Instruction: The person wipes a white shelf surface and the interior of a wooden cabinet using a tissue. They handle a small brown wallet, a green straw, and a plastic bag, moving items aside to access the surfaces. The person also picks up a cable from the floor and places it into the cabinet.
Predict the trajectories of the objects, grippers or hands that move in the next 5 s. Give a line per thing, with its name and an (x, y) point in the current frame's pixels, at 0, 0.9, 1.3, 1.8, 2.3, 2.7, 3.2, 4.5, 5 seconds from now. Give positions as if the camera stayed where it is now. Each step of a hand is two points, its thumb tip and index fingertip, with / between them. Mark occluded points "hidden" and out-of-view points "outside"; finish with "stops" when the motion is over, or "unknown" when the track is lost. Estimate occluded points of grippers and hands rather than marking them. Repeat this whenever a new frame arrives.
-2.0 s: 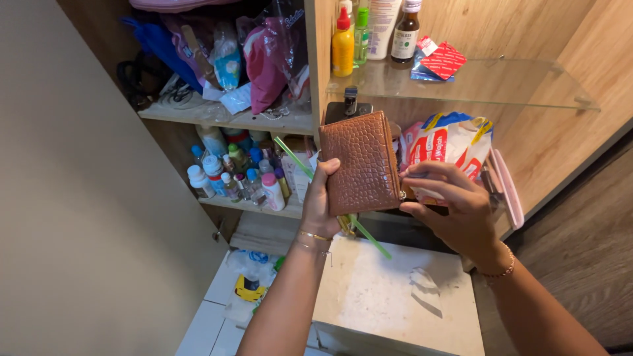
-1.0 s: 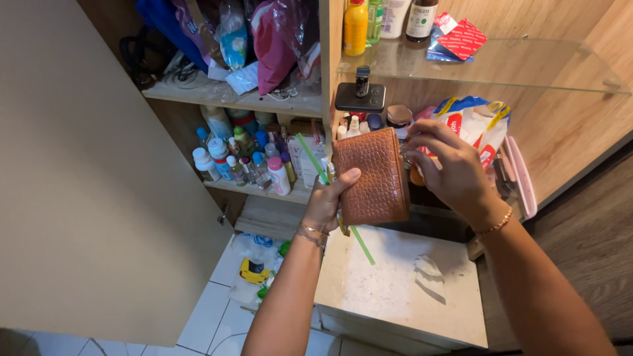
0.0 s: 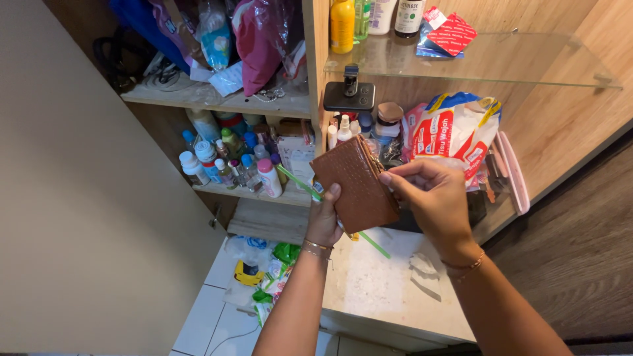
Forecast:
small brown wallet: (355, 185) (333, 161) (362, 140) (367, 51) (367, 47) hidden hidden hidden hidden
green straw: (331, 210) (312, 187) (331, 183) (321, 189) (318, 200) (344, 259) (337, 282) (328, 291) (325, 288)
crumpled yellow and white wrappers: (329, 205) (299, 173) (332, 184) (317, 177) (317, 187) (344, 248) (334, 271) (324, 275) (324, 276)
white tissue: (423, 267) (423, 267) (423, 267) (423, 267) (423, 267) (426, 268) (469, 253) (437, 232) (410, 226)
left hand: (337, 185)/(338, 167) (306, 155)/(318, 144) (314, 136)/(340, 125) (310, 141)/(335, 132) (312, 153)/(335, 150) (351, 222)/(363, 222) (341, 248)/(350, 248) (322, 253)/(334, 253) (319, 254)/(331, 253)
right hand: (388, 179)/(388, 178) (400, 192)/(385, 179) (381, 184)/(370, 168) (378, 72)/(374, 48) (398, 111)/(406, 84) (425, 272)/(422, 259) (463, 267)/(462, 248) (439, 240)/(434, 231) (418, 233)/(413, 226)

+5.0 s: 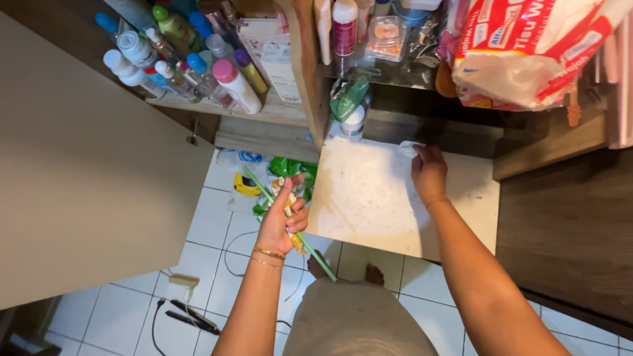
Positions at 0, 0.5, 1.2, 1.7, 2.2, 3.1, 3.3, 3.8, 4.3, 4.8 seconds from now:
green straw: (290, 224) (291, 224) (289, 229) (294, 223) (297, 222) (305, 226) (297, 218) (305, 218) (308, 221) (310, 231)
crumpled yellow and white wrappers: (290, 210) (290, 211) (287, 215) (292, 209) (296, 208) (297, 206) (297, 205) (303, 200) (305, 205) (304, 213)
white tissue: (410, 149) (389, 149) (355, 136) (334, 199) (333, 241) (405, 206) (411, 219) (481, 178) hidden hidden
left hand: (285, 183)/(302, 181) (286, 182)/(303, 179) (283, 185)/(300, 183) (288, 181)/(305, 178) (291, 179)/(308, 176) (291, 176)/(307, 174) (290, 175)/(308, 173) (300, 172)/(318, 170) (302, 174)/(320, 172) (300, 177)/(319, 175)
right hand: (419, 158)/(414, 149) (397, 155)/(391, 148) (360, 154)/(348, 142) (346, 208)/(336, 205) (344, 241)/(337, 241) (405, 222)/(394, 207) (415, 226)/(406, 214) (471, 190)/(471, 178) (443, 255)/(442, 256) (423, 230)/(423, 218)

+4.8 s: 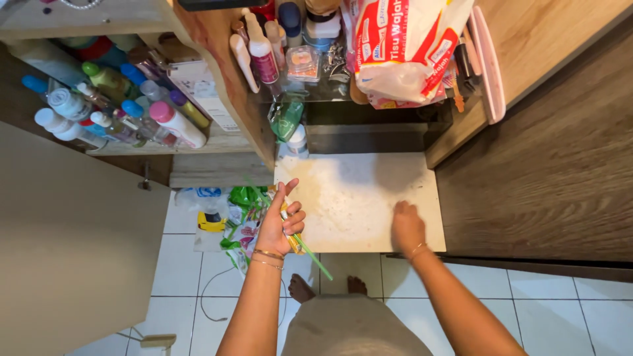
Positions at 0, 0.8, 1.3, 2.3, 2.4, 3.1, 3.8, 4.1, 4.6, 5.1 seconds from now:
green straw: (296, 236) (283, 239) (276, 235) (277, 230) (270, 215) (266, 193) (272, 200) (277, 205) (270, 209) (221, 252)
crumpled yellow and white wrappers: (288, 220) (277, 224) (272, 221) (273, 213) (260, 194) (256, 164) (267, 170) (272, 173) (266, 184) (214, 235)
white tissue: hidden (327, 108) (321, 102) (293, 143) (279, 136) (279, 107) (275, 121) (252, 145) (273, 156) (297, 184)
left hand: (279, 186)/(297, 181) (265, 195)/(282, 189) (261, 193)/(277, 188) (265, 191)/(277, 184) (266, 181)/(272, 165) (272, 163)/(274, 168) (279, 175)/(277, 180) (284, 177)/(282, 183) (275, 187)/(283, 163) (218, 224)/(225, 198)
right hand: (400, 220)/(397, 209) (346, 121)/(334, 108) (340, 112)/(325, 106) (317, 152)/(299, 144) (297, 150)/(288, 134) (284, 140)/(287, 122) (280, 147)/(281, 132) (269, 170)/(259, 148) (295, 178)/(280, 159) (311, 196)/(302, 181)

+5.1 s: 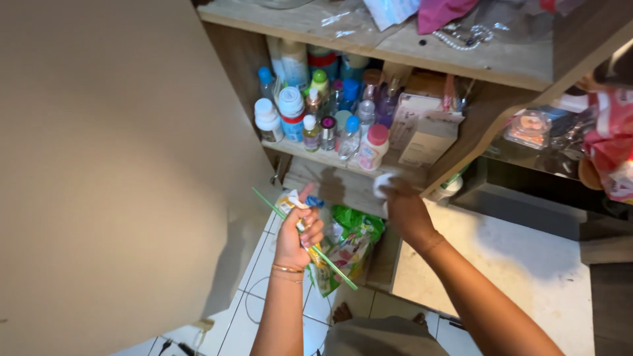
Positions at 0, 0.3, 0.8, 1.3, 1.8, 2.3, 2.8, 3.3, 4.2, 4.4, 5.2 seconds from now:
green straw: (304, 238) (300, 248) (341, 242) (350, 220) (370, 224) (384, 237) (430, 228) (336, 257) outside outside outside
crumpled yellow and white wrappers: (300, 220) (293, 226) (328, 220) (328, 198) (341, 206) (351, 216) (410, 205) (314, 222) (145, 350) outside outside
white tissue: (384, 185) (387, 174) (393, 221) (472, 230) (496, 218) (404, 228) (427, 223) (461, 216) hidden hidden hidden
left hand: (308, 210)/(314, 186) (299, 220)/(301, 193) (335, 211)/(340, 186) (346, 189)/(350, 161) (362, 194)/(365, 167) (373, 205)/(375, 178) (427, 188)/(438, 191) (328, 218)/(334, 209) outside outside outside
right hand: (392, 200)/(386, 183) (390, 198)/(380, 179) (407, 229)/(391, 222) (462, 244)/(457, 230) (490, 227)/(488, 213) (418, 245)/(403, 233) (479, 194)/(476, 180) (338, 224)/(326, 198) outside outside outside

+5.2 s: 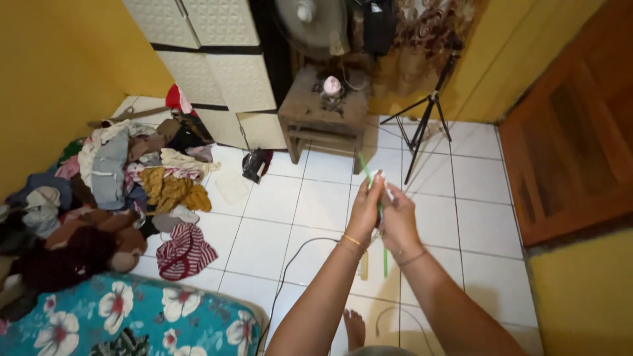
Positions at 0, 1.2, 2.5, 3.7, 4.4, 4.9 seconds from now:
green straw: (379, 210) hidden hidden (363, 146) (362, 182) (362, 187)
crumpled yellow and white wrappers: (384, 192) (378, 28) (365, 60) (364, 67) stops
left hand: (376, 179)/(379, 179) (364, 55)/(370, 55) (355, 73)/(364, 70) (354, 148)/(354, 143) (354, 153)/(351, 139) (356, 151)/(353, 138)
right hand: (381, 190)/(378, 184) (386, 46)/(391, 41) (368, 70)/(367, 65) (391, 149)/(389, 148) (373, 194)/(373, 192) (374, 198)/(375, 198)

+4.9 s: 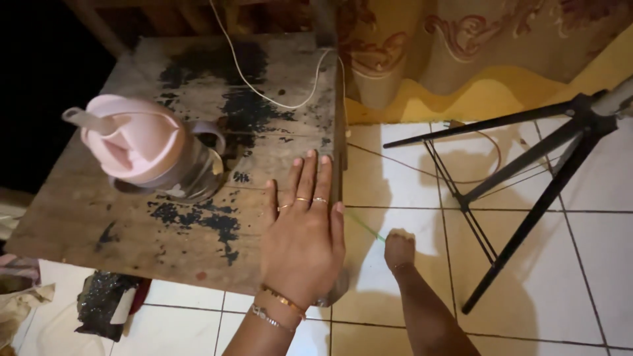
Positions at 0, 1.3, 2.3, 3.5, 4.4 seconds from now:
left hand: (337, 206)/(321, 157) outside outside unknown

